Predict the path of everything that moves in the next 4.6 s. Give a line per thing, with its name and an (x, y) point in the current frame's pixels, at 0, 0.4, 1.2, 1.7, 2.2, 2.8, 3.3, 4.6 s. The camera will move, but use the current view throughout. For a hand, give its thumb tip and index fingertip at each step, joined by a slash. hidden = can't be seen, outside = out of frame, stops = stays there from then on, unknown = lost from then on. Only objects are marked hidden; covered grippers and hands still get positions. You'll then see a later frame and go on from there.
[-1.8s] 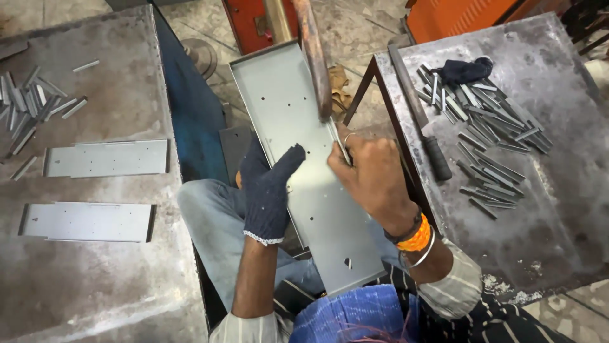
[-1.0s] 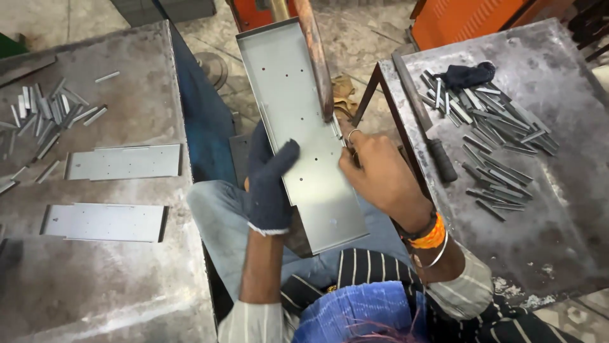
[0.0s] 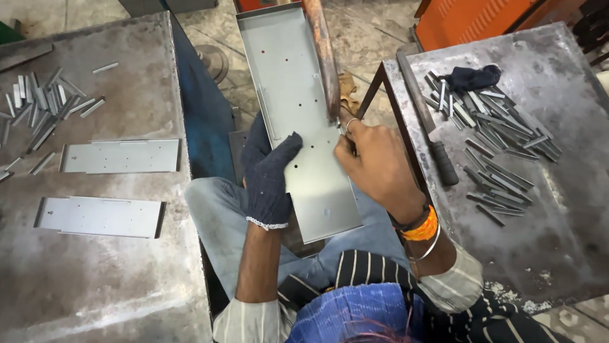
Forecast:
grey perforated metal tray plate: (299, 126) (299, 132) (248, 184) outside outside outside outside hidden
grey perforated metal tray plate: (99, 216) (99, 216) (99, 216) (99, 216) (99, 216) (157, 224) (183, 253) (384, 196)
small flat metal spacer: (348, 143) (346, 145) (222, 246) (155, 301) (183, 274) (208, 227) (211, 214) hidden
left hand: (296, 139)/(281, 106) (298, 143)/(281, 109) (250, 200)/(231, 175) outside (164, 295)/(139, 294) (205, 219)/(158, 199) (208, 240)/(163, 238) (372, 181)/(370, 174)
right hand: (341, 140)/(353, 140) (338, 147)/(345, 138) (265, 168)/(290, 171) (159, 303)/(165, 298) (176, 273)/(180, 270) (209, 227)/(212, 229) (210, 213)/(213, 215) (447, 157)/(460, 159)

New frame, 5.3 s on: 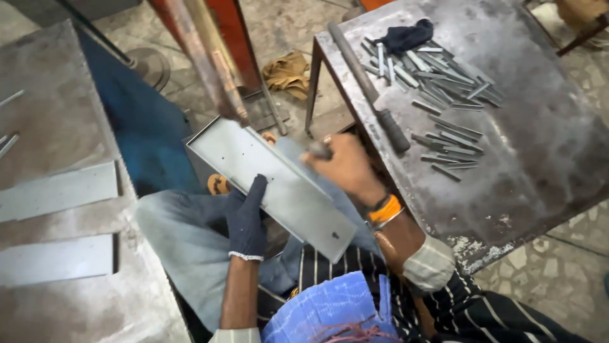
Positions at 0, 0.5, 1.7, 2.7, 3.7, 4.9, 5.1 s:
grey perforated metal tray plate: (271, 189) (246, 200) (229, 192) (226, 162) (226, 167) outside outside
small flat metal spacer: (319, 151) (267, 178) (280, 155) (286, 154) (291, 168) (133, 339) (138, 301)
narrow metal channel strip: hidden (255, 190) (261, 137) (269, 134) (269, 137) hidden hidden
left hand: (257, 182)/(260, 175) (253, 192)/(256, 185) (240, 177)/(234, 164) (226, 142)/(223, 128) (224, 152)/(225, 139) (127, 334)/outside (147, 269)/(109, 277)
right hand: (304, 158)/(320, 157) (265, 180)/(268, 175) (267, 154)/(285, 155) (275, 155)/(286, 144) (280, 168)/(300, 167) (136, 340)/(155, 333) (136, 305)/(153, 301)

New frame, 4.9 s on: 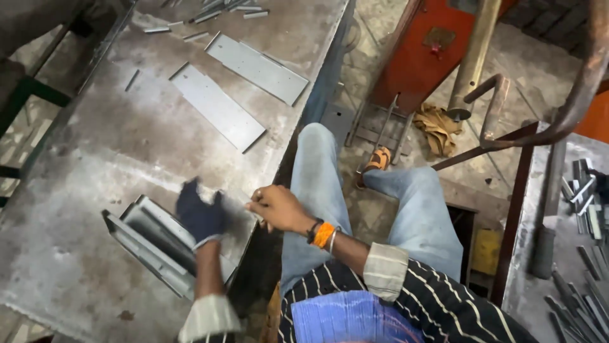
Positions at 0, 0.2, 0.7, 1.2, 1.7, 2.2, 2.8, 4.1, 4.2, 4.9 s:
grey perforated metal tray plate: (217, 107) (217, 107) (244, 126) (262, 149) (320, 135) (417, 202) (463, 221) (460, 217) (459, 217) (526, 260)
small flat metal spacer: (244, 203) (269, 181) (305, 166) (323, 159) (375, 146) (479, 208) hidden hidden hidden hidden
left hand: (220, 192)/(194, 180) (262, 161)/(239, 143) (269, 150)/(252, 103) (275, 171)/(268, 131) (324, 111)/(323, 103) (417, 169)/(416, 163) (469, 193)/(465, 183) (460, 187)/(457, 178) (458, 188)/(454, 182) (522, 229)/(518, 223)
right hand: (246, 206)/(256, 213) (268, 183)/(274, 191) (305, 166)/(307, 175) (322, 160)/(323, 169) (377, 145)/(370, 145) (481, 209)/(474, 209) (559, 260)/(571, 262) (567, 256)/(576, 254) (560, 254)/(576, 254) (594, 260)/(591, 269)

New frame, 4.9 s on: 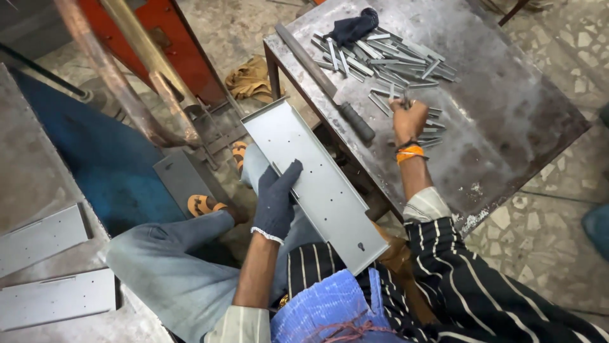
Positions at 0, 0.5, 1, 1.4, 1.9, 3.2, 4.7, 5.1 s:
grey perforated metal tray plate: (314, 185) (281, 176) (284, 181) (271, 175) (164, 218) (190, 220) (149, 183) (156, 192)
small flat metal spacer: hidden (295, 167) (306, 176) (324, 155) (252, 165) (256, 158) (246, 146) (252, 154)
narrow metal channel strip: (392, 93) (278, 164) (289, 166) (309, 139) (228, 145) (241, 146) (230, 131) (233, 138)
left hand: (296, 164)/(299, 155) (279, 170)/(282, 162) (292, 171)/(290, 162) (280, 166)/(271, 154) (208, 183)/(184, 167) (212, 174)/(195, 158) (179, 155)/(153, 127) (189, 164)/(166, 134)
right hand: (389, 100)/(395, 106) (291, 176)/(297, 162) (304, 179)/(302, 167) (315, 155)/(316, 130) (240, 166)/(226, 132) (245, 161)/(255, 155) (235, 152)/(224, 119) (243, 158)/(254, 153)

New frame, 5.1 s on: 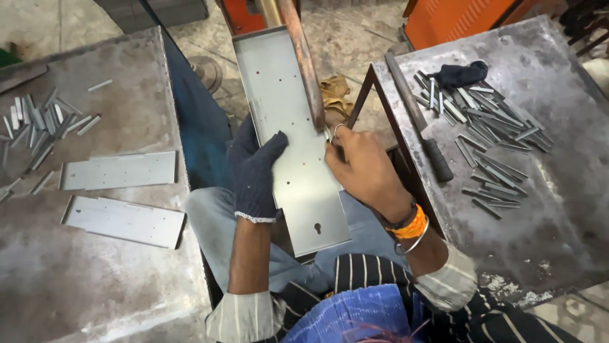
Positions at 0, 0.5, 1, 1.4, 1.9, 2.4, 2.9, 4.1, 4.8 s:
grey perforated metal tray plate: (291, 142) (288, 160) (143, 292) outside outside outside outside hidden hidden
grey perforated metal tray plate: hidden hidden hidden hidden (34, 264) (34, 264) (102, 242) (255, 191) (397, 161)
small flat metal spacer: (336, 146) (341, 166) (242, 263) (176, 327) (196, 266) (213, 247) (221, 235) (312, 182) hidden
left hand: (283, 139)/(269, 110) (284, 152)/(270, 126) (183, 266)/(160, 260) outside (171, 256)/(152, 251) (175, 230)/(151, 232) (171, 245)/(150, 204) (265, 186)/(262, 175) (316, 171)/(313, 161)
right hand: (327, 147)/(337, 146) (331, 165)/(329, 129) (210, 254)/(225, 245) (178, 331)/(188, 324) (193, 268)/(196, 267) (209, 247)/(213, 248) (217, 236)/(219, 236) (308, 182)/(305, 180) (454, 150)/(460, 146)

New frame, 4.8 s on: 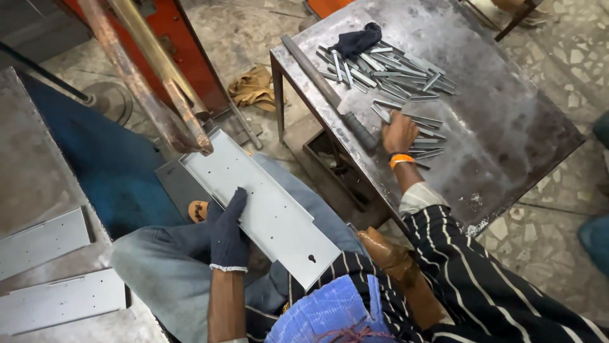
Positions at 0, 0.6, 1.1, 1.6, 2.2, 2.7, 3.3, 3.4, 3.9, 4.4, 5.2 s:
grey perforated metal tray plate: (260, 208) (260, 211) (218, 231) (125, 285) hidden outside outside outside outside outside outside
small flat metal spacer: hidden hidden (299, 167) (243, 211) (243, 194) (246, 174) (257, 173) (253, 173) (243, 166) (252, 182) outside
narrow metal channel strip: hidden (383, 118) (279, 173) (257, 176) (221, 180) (227, 160) (231, 154) (226, 152) (224, 152) (222, 153) hidden
left hand: (241, 194)/(239, 182) (242, 197)/(236, 187) (249, 200)/(250, 190) (242, 215)/(242, 208) (210, 222)/(206, 209) (207, 201)/(198, 187) (209, 192)/(199, 173) (195, 177)/(190, 158) (170, 146)/(163, 128) (181, 184)/(180, 166) outside
right hand: (386, 124)/(390, 118) (384, 122)/(390, 112) (292, 178)/(295, 168) (247, 212)/(245, 203) (234, 197)/(229, 174) (232, 174)/(245, 165) (240, 171)/(267, 172) (236, 176)/(252, 159) (233, 169)/(236, 156) (236, 185)/(241, 171) outside

